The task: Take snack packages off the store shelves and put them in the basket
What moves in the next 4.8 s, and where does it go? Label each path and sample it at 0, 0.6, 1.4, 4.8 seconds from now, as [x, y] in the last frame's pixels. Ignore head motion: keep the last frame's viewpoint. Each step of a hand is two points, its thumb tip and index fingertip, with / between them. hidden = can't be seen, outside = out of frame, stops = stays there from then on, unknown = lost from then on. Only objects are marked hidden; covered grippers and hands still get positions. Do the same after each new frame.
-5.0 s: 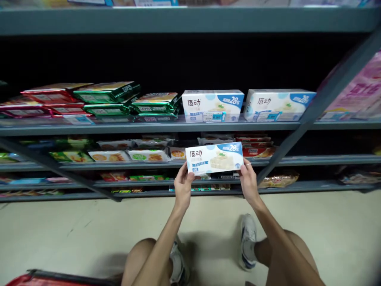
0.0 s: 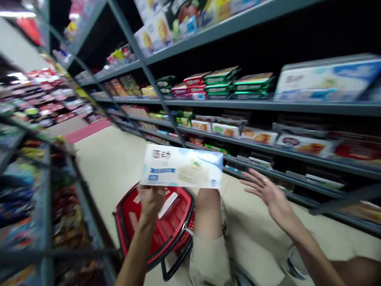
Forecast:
white and blue cake box: [182, 167] [360, 101] outside outside
white and blue cake box: [168, 205] [168, 205] hidden [360, 10]
left hand: [160, 178]/[157, 163] [314, 122]/[302, 88] outside [296, 57]/[295, 30]
right hand: [266, 188]/[253, 173] outside outside outside

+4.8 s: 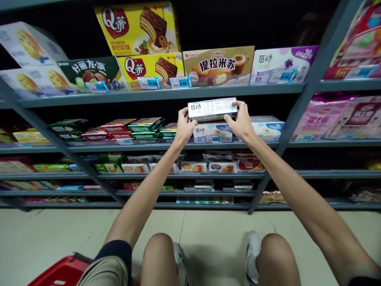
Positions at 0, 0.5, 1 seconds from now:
white and blue cake box: [213, 110] [209, 115] [206, 120]

